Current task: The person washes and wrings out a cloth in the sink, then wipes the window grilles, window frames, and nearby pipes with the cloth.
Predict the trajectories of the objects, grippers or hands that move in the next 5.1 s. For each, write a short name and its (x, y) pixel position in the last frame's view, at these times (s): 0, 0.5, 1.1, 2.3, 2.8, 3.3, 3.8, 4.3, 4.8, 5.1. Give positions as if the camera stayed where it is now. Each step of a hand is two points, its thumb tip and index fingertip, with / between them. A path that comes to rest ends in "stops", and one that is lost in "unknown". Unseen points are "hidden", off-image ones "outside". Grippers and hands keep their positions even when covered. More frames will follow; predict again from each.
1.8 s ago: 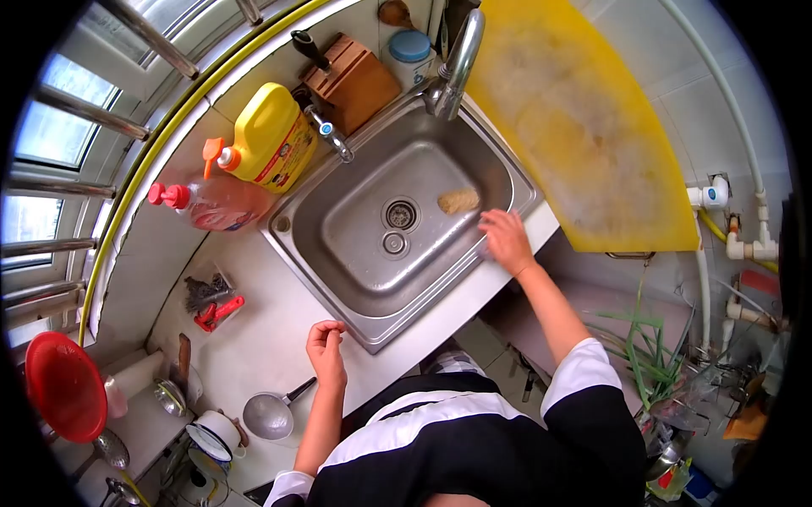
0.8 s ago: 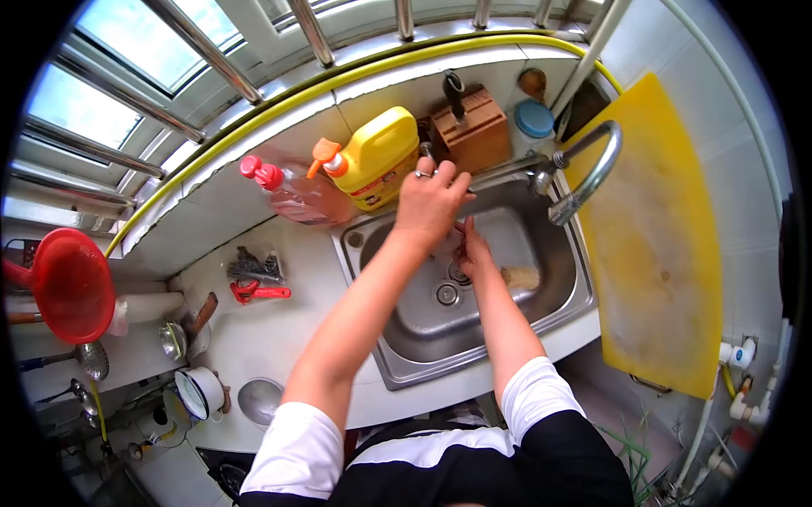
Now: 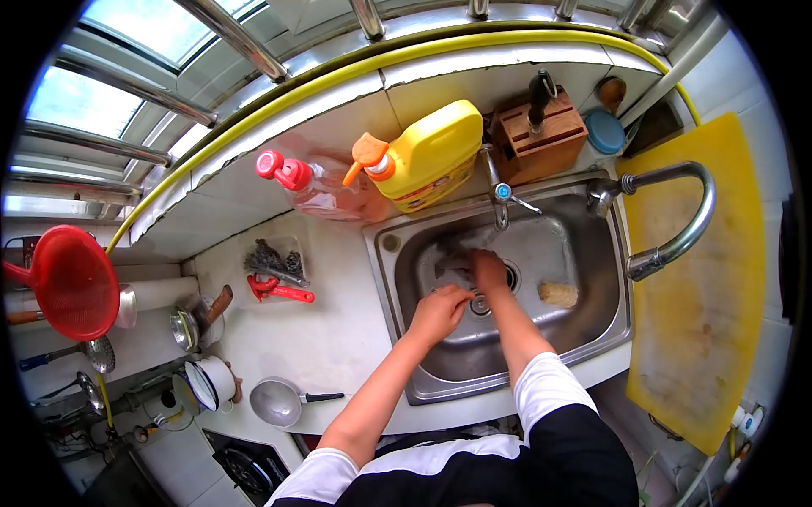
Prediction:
grey cloth: (457, 262) (483, 235) (488, 246) (488, 254) (473, 251) (491, 247) (487, 263) stops
left hand: (463, 302)/(470, 295) (478, 241)/(471, 233) (487, 246)/(479, 240) (479, 253)/(473, 257) (492, 248)/(487, 254) (476, 242)/(467, 238) (475, 257)/(469, 253) (504, 260)/(490, 256) (475, 247)/(481, 254) (475, 245)/(474, 242)
right hand: (467, 267)/(469, 253) (489, 231)/(491, 229) (488, 238)/(479, 241) (504, 243)/(499, 244) (486, 247)/(472, 246) (517, 236)/(522, 224) (495, 243)/(489, 245) (502, 240)/(490, 247) (493, 240)/(488, 247) (493, 236)/(488, 236)

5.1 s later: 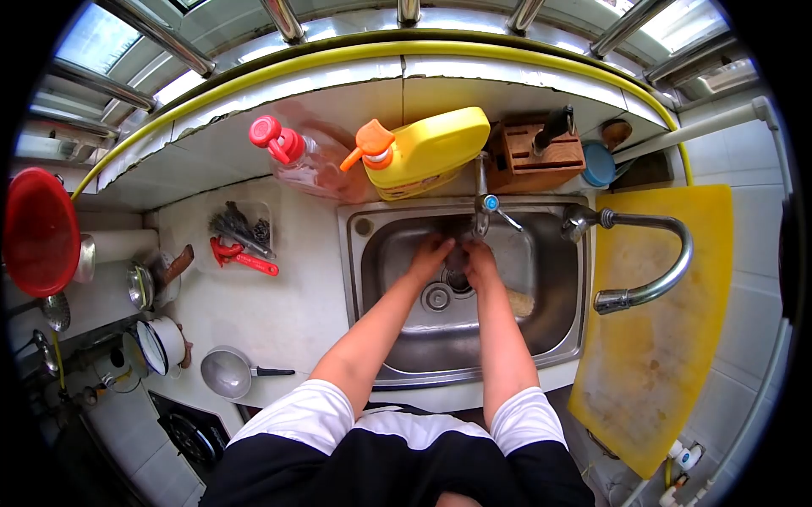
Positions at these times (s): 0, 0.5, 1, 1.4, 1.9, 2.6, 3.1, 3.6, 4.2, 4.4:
grey cloth: (455, 260) (453, 252) (453, 254) (456, 266) (461, 253) (453, 252) (474, 255) (469, 258) (465, 251) (459, 252)
left hand: (444, 242)/(442, 238) (423, 239)/(421, 240) (451, 259)/(430, 242) (446, 259)/(448, 258) (416, 235)/(422, 235) (395, 254)/(392, 251) (449, 265)/(446, 241) (489, 274)/(479, 282) (430, 253)/(427, 243) (406, 260)/(408, 241)
right hand: (464, 237)/(459, 236) (481, 243)/(473, 240) (464, 267)/(464, 260) (468, 272)/(466, 260) (496, 271)/(496, 263) (513, 261)/(517, 251) (512, 253)/(512, 247) (473, 250)/(459, 250) (517, 242)/(502, 239) (521, 243)/(504, 241)

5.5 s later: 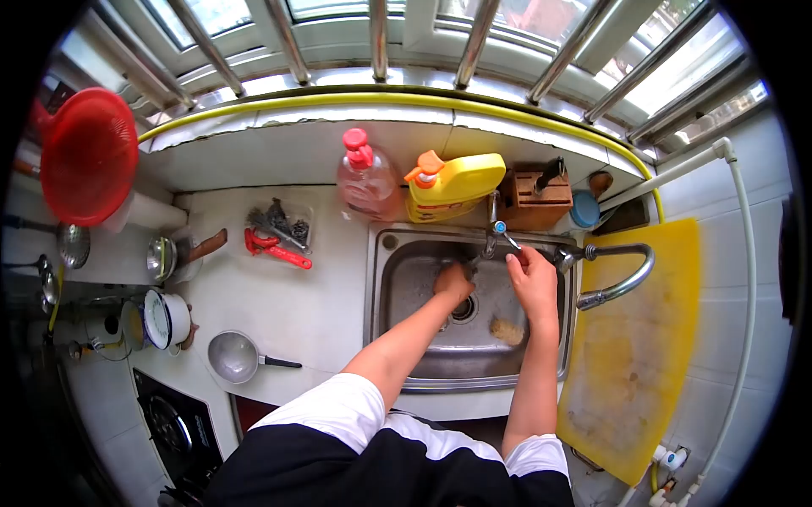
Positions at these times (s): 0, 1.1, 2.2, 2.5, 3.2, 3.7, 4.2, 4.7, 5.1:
grey cloth: (466, 267) (452, 362) hidden hidden hidden (451, 341) (447, 334) (425, 357) (418, 342)
left hand: (472, 284)/(461, 270) (465, 346)/(461, 323) (456, 353)/(459, 340) (450, 362)/(451, 346) (448, 377)/(456, 371) (449, 354)/(445, 332) (446, 360)/(449, 329) (395, 321)/(412, 311) (389, 325)/(397, 319)
right hand: (513, 255)/(517, 249) (438, 374)/(438, 357) (446, 371)/(450, 357) (451, 363)/(456, 357) (448, 364)/(451, 352) (455, 353)/(457, 340) (472, 341)/(470, 324) (435, 364)/(430, 354) (472, 374)/(470, 359)

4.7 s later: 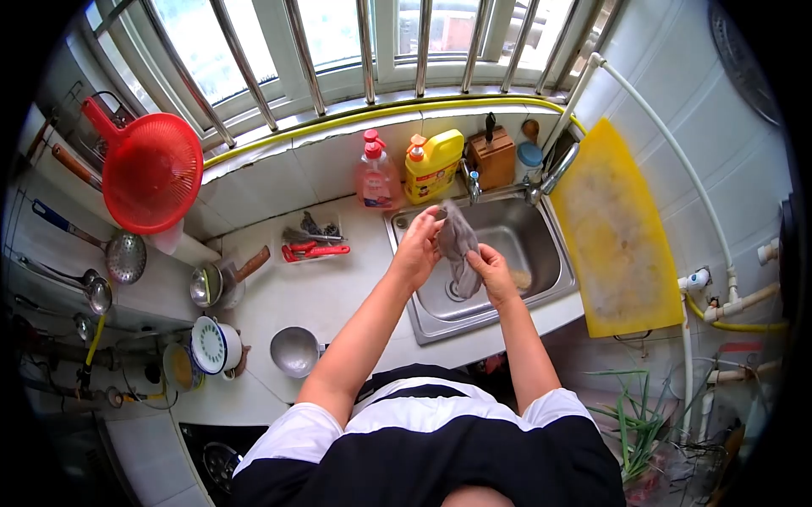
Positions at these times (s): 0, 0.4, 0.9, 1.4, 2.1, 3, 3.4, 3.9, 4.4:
grey cloth: (458, 246) (449, 236) (412, 278) (391, 247) (377, 312) (389, 297) (420, 300) (432, 285) (505, 142)
left hand: (431, 216)/(439, 211) (427, 233)/(430, 231) (439, 235)/(449, 221) (332, 236)/(340, 227) (331, 341)/(339, 336) (370, 303)/(358, 296) (418, 317)/(416, 296) (436, 294)/(428, 282) (513, 184)/(514, 165)
right hand: (467, 254)/(461, 254) (493, 236)/(488, 235) (439, 250)/(449, 204) (435, 237)/(441, 229) (422, 349)/(423, 342) (416, 326)/(424, 301) (416, 330)/(433, 311) (437, 282)/(436, 277) (525, 149)/(506, 137)

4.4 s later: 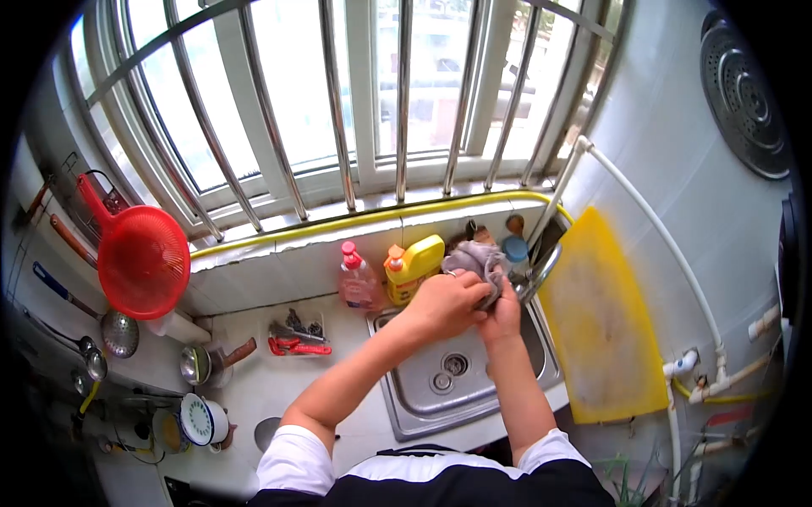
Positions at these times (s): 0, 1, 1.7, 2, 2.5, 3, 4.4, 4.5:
grey cloth: (477, 265) (514, 153) (529, 185) (549, 153) (527, 155) (553, 169) (511, 180) (502, 180)
left hand: (481, 313)/(484, 293) (346, 92)/(342, 101) (346, 92)/(341, 104) (347, 92)/(346, 104) (349, 92)/(348, 104) (348, 94)/(346, 105) (343, 95)/(341, 114) (344, 95)/(341, 115)
right hand: (499, 269)/(480, 255) (505, 168)/(505, 158) (542, 178)/(533, 173) (549, 153)/(552, 141) (528, 161)/(524, 156) (536, 181)/(538, 175) (519, 196)/(518, 184) (504, 196)/(503, 187)

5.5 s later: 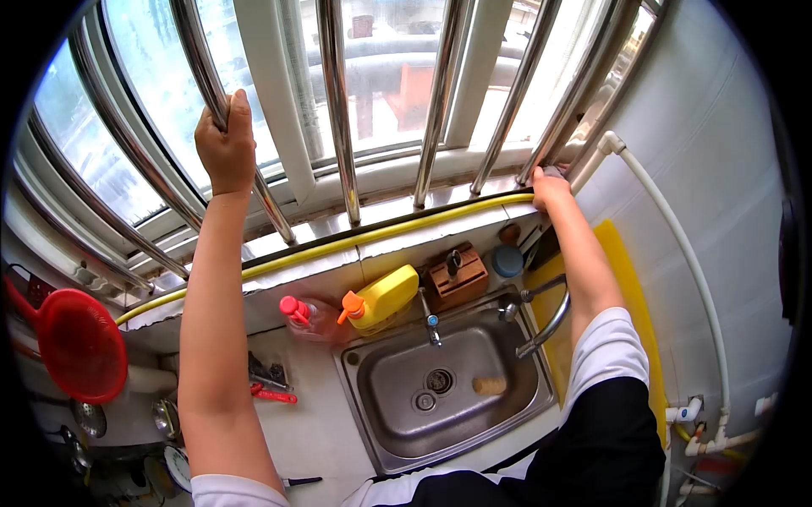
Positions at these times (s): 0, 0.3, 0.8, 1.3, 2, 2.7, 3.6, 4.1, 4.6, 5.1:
grey cloth: (551, 174) (535, 182) (433, 200) (429, 223) (370, 205) (267, 281) (150, 284) (153, 290) (146, 352) (145, 322)
left hand: (242, 93)/(244, 125) (241, 92)/(244, 122) (240, 94)/(243, 124) (246, 97)/(249, 122) (246, 94)/(247, 117) (274, 287)/(254, 248) (187, 291)/(157, 278) (174, 306)/(164, 296) (141, 356)/(141, 353) (149, 315)/(132, 314)
right hand: (541, 202)/(542, 173) (535, 200)/(532, 186) (444, 204)/(437, 196) (436, 229)/(427, 227) (387, 232)/(377, 224) (264, 266)/(236, 242) (129, 151)/(124, 156) (136, 142)/(137, 143) (130, 146)/(133, 147) (130, 146)/(134, 146)

